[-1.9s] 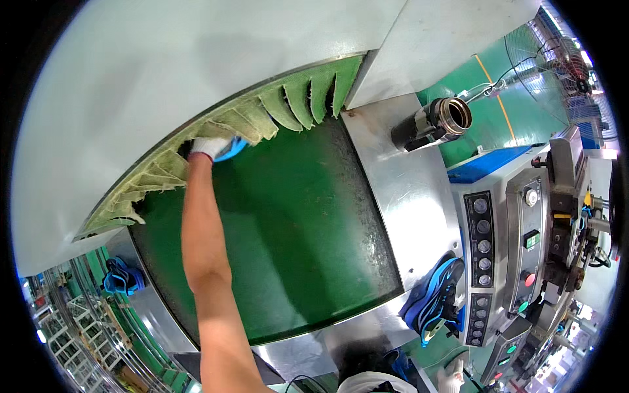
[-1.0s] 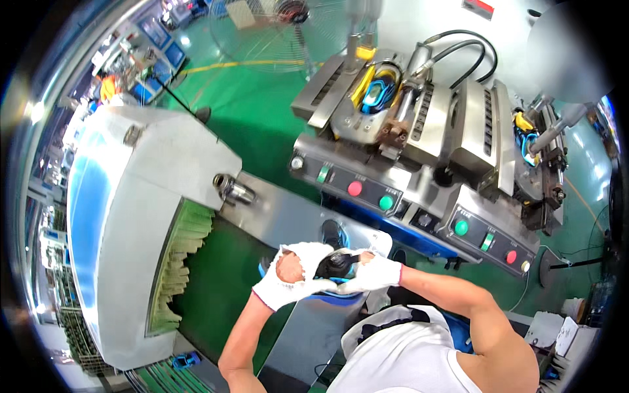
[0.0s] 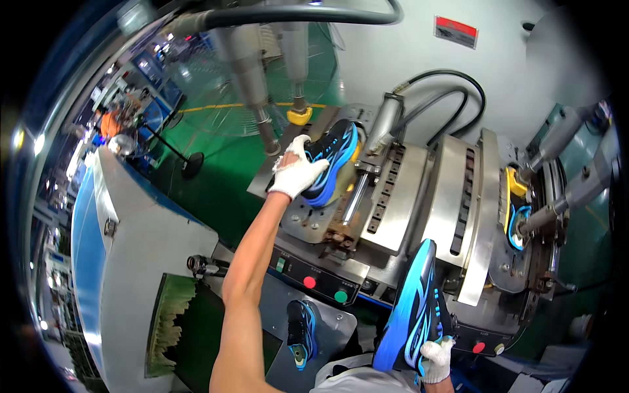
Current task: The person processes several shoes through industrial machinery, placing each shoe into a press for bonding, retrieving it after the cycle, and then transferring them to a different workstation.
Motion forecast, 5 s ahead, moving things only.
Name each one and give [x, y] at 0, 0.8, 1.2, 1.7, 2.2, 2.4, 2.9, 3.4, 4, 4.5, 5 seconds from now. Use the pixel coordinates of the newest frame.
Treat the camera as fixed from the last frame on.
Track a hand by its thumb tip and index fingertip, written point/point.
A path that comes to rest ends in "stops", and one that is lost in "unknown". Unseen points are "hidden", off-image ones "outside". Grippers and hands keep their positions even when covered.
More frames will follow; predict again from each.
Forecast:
black and blue sneaker: [302, 332] [302, 332] [302, 332] [302, 332] [310, 346] [366, 379] outside hidden hidden hidden hidden
black and blue sneaker: [415, 314] [337, 168] [337, 165] [322, 171] stops
black and blue sneaker: [329, 162] [273, 349] [285, 342] [289, 336] [278, 339] [337, 351] outside hidden hidden hidden hidden
black and blue sneaker: hidden hidden hidden hidden hidden hidden hidden hidden [171, 340] [179, 321] [185, 307]
left hand: [324, 162]/[305, 140] [284, 361]/[263, 356] [300, 352]/[290, 352] [305, 348]/[292, 341] [286, 354]/[276, 351] [332, 371]/[317, 361] outside unknown
right hand: [421, 343]/[426, 331] [334, 168]/[340, 166] [325, 150]/[334, 145] [354, 301]/[348, 285] [321, 351]/[327, 351] [362, 387]/outside outside unknown

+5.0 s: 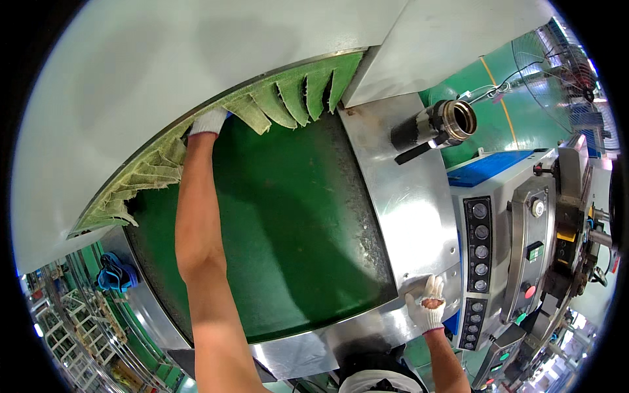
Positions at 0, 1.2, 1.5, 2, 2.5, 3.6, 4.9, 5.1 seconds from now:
black and blue sneaker: [547, 348] [547, 348] [535, 318] [540, 351] [457, 363] [440, 301] stops
black and blue sneaker: [224, 116] outside outside outside [538, 316] hidden [551, 339] [551, 339]
black and blue sneaker: hidden hidden hidden hidden hidden hidden [385, 288] [450, 346]
left hand: [227, 104]/[218, 99] [536, 354]/[547, 336] [534, 319]/[543, 301] [539, 349]/[547, 326] [441, 361]/[439, 344] [220, 112]/[212, 99] [351, 314]/[332, 285] [414, 364]/[413, 335]
right hand: [408, 300]/[433, 278] outside/[489, 392] outside [492, 389]/[492, 385] [532, 304]/[530, 305] [437, 308]/[453, 301] [441, 317]/[452, 293] [447, 341]/[445, 321]

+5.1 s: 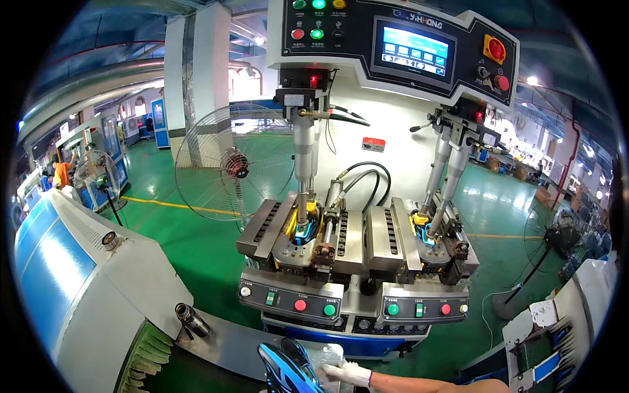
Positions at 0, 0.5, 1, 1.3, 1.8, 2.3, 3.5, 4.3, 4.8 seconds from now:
black and blue sneaker: [305, 231] [305, 231] [305, 231] [301, 239] [278, 248] [267, 385] [282, 372] [458, 362] [549, 341]
black and blue sneaker: [298, 356] [298, 356] [298, 356] [298, 356] [298, 356] [298, 356] [296, 357] [480, 374] outside
black and blue sneaker: [285, 373] [348, 331] [390, 293] [400, 301] [321, 248] [305, 246] [300, 228] stops
left hand: outside/[269, 389] [321, 312]/[316, 301] [306, 247]/[288, 228] [304, 244]/[286, 233] [274, 269]/[254, 257] outside [305, 384]/[282, 382] [434, 383]/[424, 370] [540, 351]/[542, 335]
right hand: [318, 370]/[320, 364] [373, 342]/[354, 339] [409, 310]/[401, 304] [416, 316]/[412, 312] [334, 255]/[330, 254] [298, 242]/[303, 241] [304, 371]/[308, 362] [473, 388]/[471, 391] [540, 388]/outside

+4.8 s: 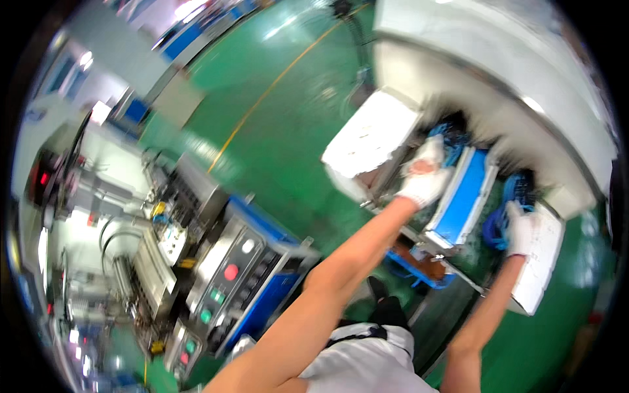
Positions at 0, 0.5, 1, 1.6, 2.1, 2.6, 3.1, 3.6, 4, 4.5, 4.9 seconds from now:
black and blue sneaker: [447, 140] hidden hidden hidden hidden hidden [463, 123] [463, 123] [463, 123] hidden hidden
black and blue sneaker: [511, 208] [523, 170] [523, 170] [523, 170] [523, 170] [523, 170] [523, 170] [523, 170] [523, 170] hidden hidden
black and blue sneaker: [173, 222] [173, 222] [173, 222] [173, 222] [173, 222] [173, 222] [173, 222] [200, 230] [170, 246] [240, 372] [253, 380]
black and blue sneaker: hidden hidden hidden hidden outside outside [232, 308] [260, 265] [231, 254] [204, 205] [199, 203]
left hand: [443, 169]/[426, 141] [312, 320]/[307, 315] outside outside outside outside [170, 287]/[158, 280] [197, 218]/[192, 222] [169, 252]/[161, 253] [248, 381]/[240, 386] [261, 379]/[258, 387]
right hand: [499, 202]/[514, 204] [336, 262]/[334, 249] [289, 367]/[284, 355] outside outside outside [255, 314]/[254, 306] [278, 294]/[289, 281] [250, 265]/[253, 252] [198, 213]/[201, 205] [195, 224]/[197, 210]

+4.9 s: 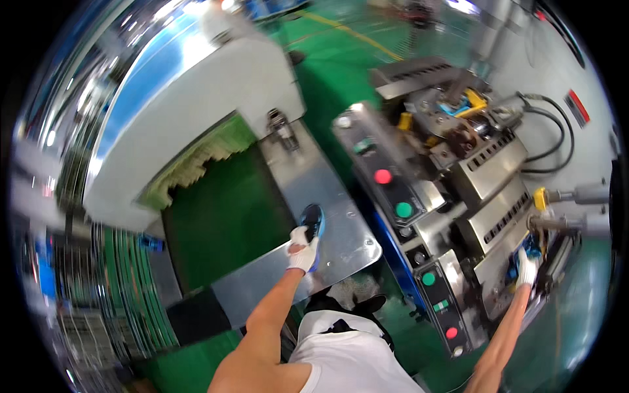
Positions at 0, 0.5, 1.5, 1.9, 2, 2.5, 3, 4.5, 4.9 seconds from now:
black and blue sneaker: [457, 106] [457, 106] [457, 106] [457, 106] [457, 106] [457, 106] [444, 124] [277, 240] [296, 243]
black and blue sneaker: hidden hidden hidden [230, 225] [243, 243] [335, 256] [462, 274] [452, 125] [441, 110]
left hand: [310, 243]/[299, 232] [283, 228]/[277, 212] [206, 166]/[201, 160] [235, 233]/[227, 223] [245, 248]/[236, 239] [320, 229]/[336, 216] [442, 129]/[437, 105] [292, 260]/[271, 251] [310, 267]/[293, 250]
right hand: [512, 246]/[520, 245] [395, 282]/[421, 256] [321, 262]/[334, 255] [311, 257]/[329, 255] [306, 256]/[326, 248] [356, 284]/[356, 253] [457, 315]/[462, 283] [447, 110]/[448, 113] [392, 234]/[401, 199]

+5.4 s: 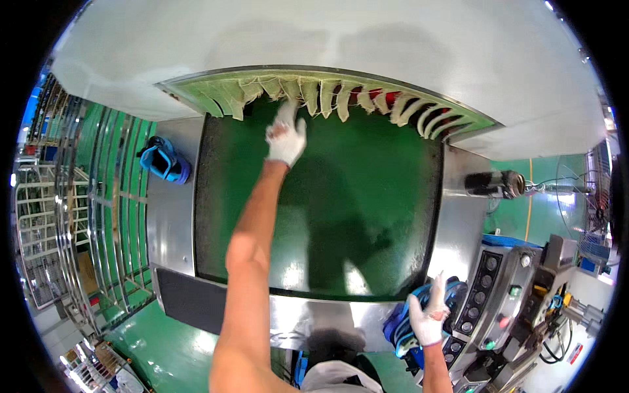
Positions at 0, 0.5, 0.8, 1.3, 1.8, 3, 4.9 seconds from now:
black and blue sneaker: outside outside outside outside outside outside [461, 381]
black and blue sneaker: hidden hidden hidden [315, 242] outside outside [492, 373]
left hand: [302, 121]/[293, 105] [264, 77]/[254, 72] [259, 82]/[250, 74] [304, 252]/[306, 246] outside outside [442, 381]/[454, 363]
right hand: [415, 297]/[440, 272] [353, 233]/[359, 218] [351, 235]/[358, 215] [350, 304]/[368, 277] outside/[452, 391] outside [494, 371]/[490, 373]

